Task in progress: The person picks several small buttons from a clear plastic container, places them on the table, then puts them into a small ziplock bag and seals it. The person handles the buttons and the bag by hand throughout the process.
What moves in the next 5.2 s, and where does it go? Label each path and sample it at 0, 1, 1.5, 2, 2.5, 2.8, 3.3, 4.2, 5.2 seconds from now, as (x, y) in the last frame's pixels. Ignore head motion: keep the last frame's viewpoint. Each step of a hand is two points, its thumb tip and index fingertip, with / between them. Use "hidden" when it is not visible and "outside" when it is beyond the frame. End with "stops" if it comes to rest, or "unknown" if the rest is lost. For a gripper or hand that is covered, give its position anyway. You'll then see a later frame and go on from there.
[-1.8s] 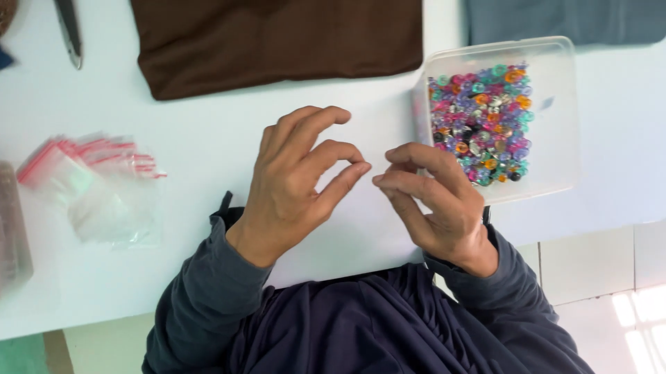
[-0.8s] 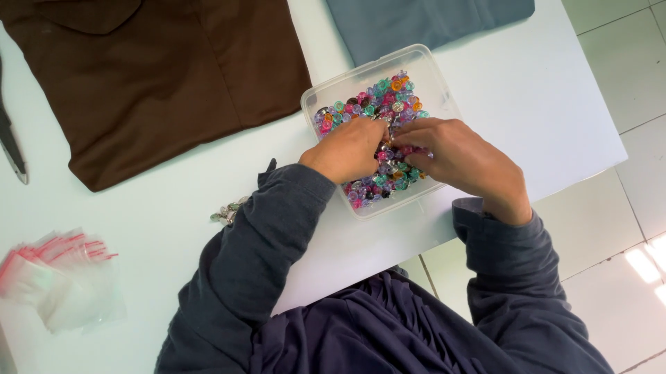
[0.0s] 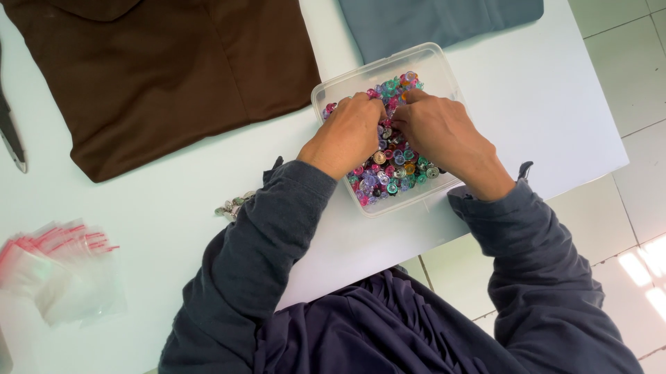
small clear ziplock bag: hidden hidden hidden hidden hidden hidden hidden (49, 354) (177, 209)
small metallic button: hidden (353, 165) (239, 225) (252, 214) (245, 211) (238, 209) hidden hidden hidden
left hand: (366, 122)/(373, 121) (340, 171)/(353, 137) (225, 231)/(225, 195) (241, 225)/(231, 211) (247, 220)/(237, 205) (241, 217)/(230, 204) (43, 326)/(36, 319) outside/(27, 340) (171, 216)/(179, 217)
right hand: (405, 126)/(404, 128) (358, 171)/(360, 153) (255, 216)/(253, 221) (258, 213)/(250, 212) (256, 212)/(249, 209) (250, 207)/(244, 204) (104, 293)/(83, 295) (67, 340)/(73, 341) (193, 209)/(183, 204)

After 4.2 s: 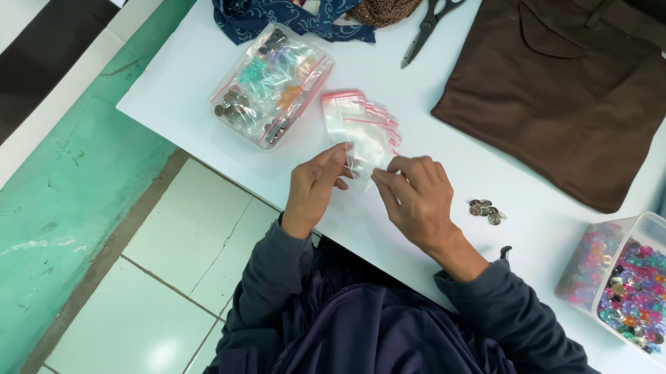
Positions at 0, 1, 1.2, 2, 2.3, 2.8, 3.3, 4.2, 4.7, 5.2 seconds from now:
small clear ziplock bag: (363, 168) (588, 190) (579, 189) (566, 161) (544, 170) (552, 159) (561, 179) (522, 139) (498, 173) (511, 162)
left hand: (339, 154)/(350, 147) (582, 190)/(576, 193) (584, 185)/(597, 161) (553, 184)/(543, 186) (528, 189)/(520, 193) (560, 198)/(576, 165) (554, 169)/(585, 163) (532, 151)/(525, 124) (504, 189)/(506, 153) (528, 174)/(515, 137)
right hand: (377, 172)/(381, 177) (593, 199)/(601, 192) (582, 193)/(588, 191) (554, 186)/(560, 194) (576, 177)/(576, 186) (584, 185)/(569, 173) (582, 184)/(550, 185) (487, 193)/(493, 191) (537, 186)/(541, 184) (543, 184)/(542, 176)

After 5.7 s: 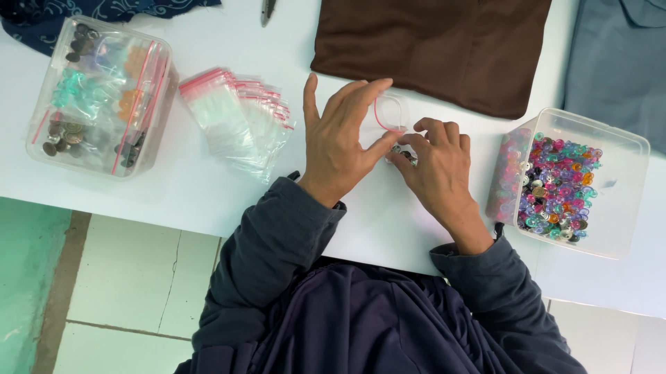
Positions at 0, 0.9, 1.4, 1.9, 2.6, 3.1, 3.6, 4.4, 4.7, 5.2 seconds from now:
small clear ziplock bag: (389, 112) (403, 139) (396, 135) (387, 130) (403, 143) (395, 137) (375, 123) (395, 136) stops
left hand: (400, 123)/(385, 85) (414, 149)/(405, 119) (417, 139)/(392, 112) (406, 138)/(392, 99) (418, 147)/(413, 116) (414, 151)/(401, 104) (404, 137)/(375, 88) (413, 147)/(403, 102) (415, 148)/(407, 104) (416, 146)/(401, 103)
right hand: (392, 154)/(402, 141) (420, 131)/(423, 124) (404, 150)/(412, 141) (429, 129)/(436, 119) (417, 150)/(419, 136) (437, 130)/(443, 120) (429, 124)/(428, 115) (427, 143)/(433, 131) (428, 129)/(429, 118) (429, 161)/(424, 147)

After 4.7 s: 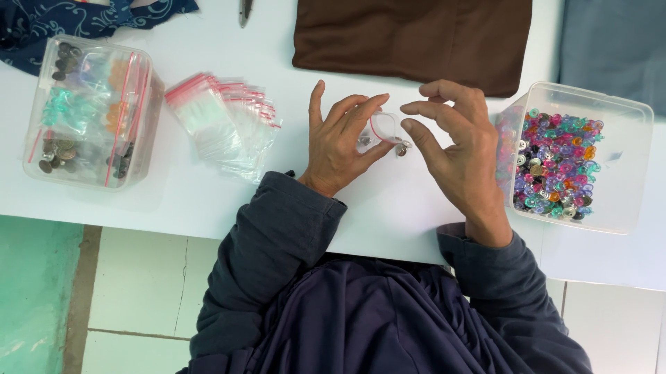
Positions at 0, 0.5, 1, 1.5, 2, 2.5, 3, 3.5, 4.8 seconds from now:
small clear ziplock bag: (381, 128) (375, 125) (382, 132) (378, 132) (367, 118) (373, 125) (384, 137) (380, 134) (411, 115)
left hand: (400, 138)/(386, 93) (399, 136)/(377, 93) (404, 142)/(391, 96) (403, 142)/(384, 96) (391, 130)/(368, 84) (395, 136)/(376, 91) (404, 144)/(395, 100) (407, 146)/(390, 96) (375, 128)/(368, 90)
right hand: (406, 117)/(406, 106) (417, 150)/(411, 135) (417, 127)/(418, 114) (418, 123)/(415, 111) (396, 157)/(393, 148) (411, 136)/(405, 121) (425, 118)/(420, 111) (382, 138)/(383, 129) (427, 109)/(429, 107)

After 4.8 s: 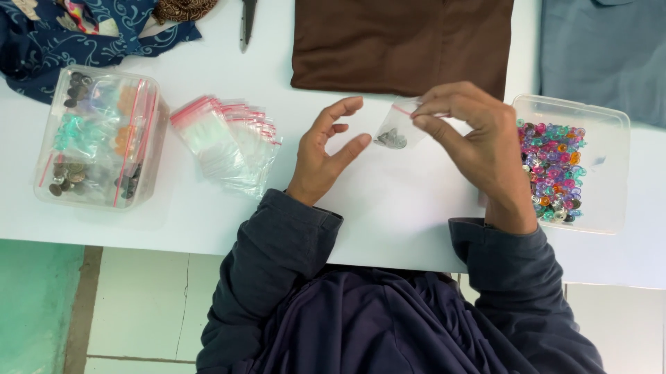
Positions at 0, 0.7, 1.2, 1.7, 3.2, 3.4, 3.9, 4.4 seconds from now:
small clear ziplock bag: (400, 125) (379, 130) (397, 132) (402, 133) (390, 127) (383, 130) (392, 137) (401, 137)
left hand: (367, 138)/(358, 103) (386, 146)/(379, 148) (386, 145)/(387, 143) (389, 149)/(390, 146) (385, 136)/(389, 139) (396, 145)/(394, 138) (400, 159)/(394, 156) (399, 161)/(392, 159)
right hand: (414, 118)/(416, 116) (392, 125)/(393, 98) (392, 155)/(395, 151) (394, 147)/(400, 151) (401, 149)/(402, 156) (403, 145)/(400, 147) (403, 146)/(400, 147) (393, 154)/(399, 145)

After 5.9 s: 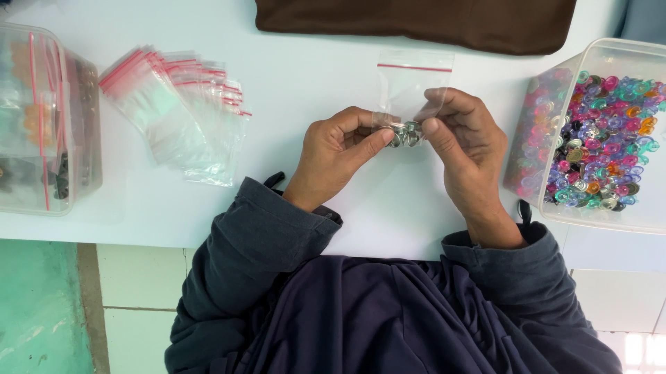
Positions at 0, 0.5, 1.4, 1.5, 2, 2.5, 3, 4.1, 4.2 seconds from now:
small clear ziplock bag: (411, 98) (401, 100) (408, 120) (406, 117) (388, 101) (384, 101) (391, 111) (426, 125) (428, 128)
left hand: (394, 133)/(396, 125) (397, 136)/(391, 126) (395, 130)/(393, 122) (392, 127)/(390, 119) (378, 118)/(380, 108) (381, 118)/(381, 112) (401, 143)/(397, 132) (411, 155)/(412, 145) (413, 154)/(413, 150)
right hand: (426, 119)/(430, 96) (397, 142)/(414, 94) (403, 132)/(405, 124) (393, 132)/(395, 130) (395, 142)/(401, 135) (401, 135)/(407, 118) (403, 139)/(408, 127) (415, 138)/(419, 130) (417, 140)/(420, 129)

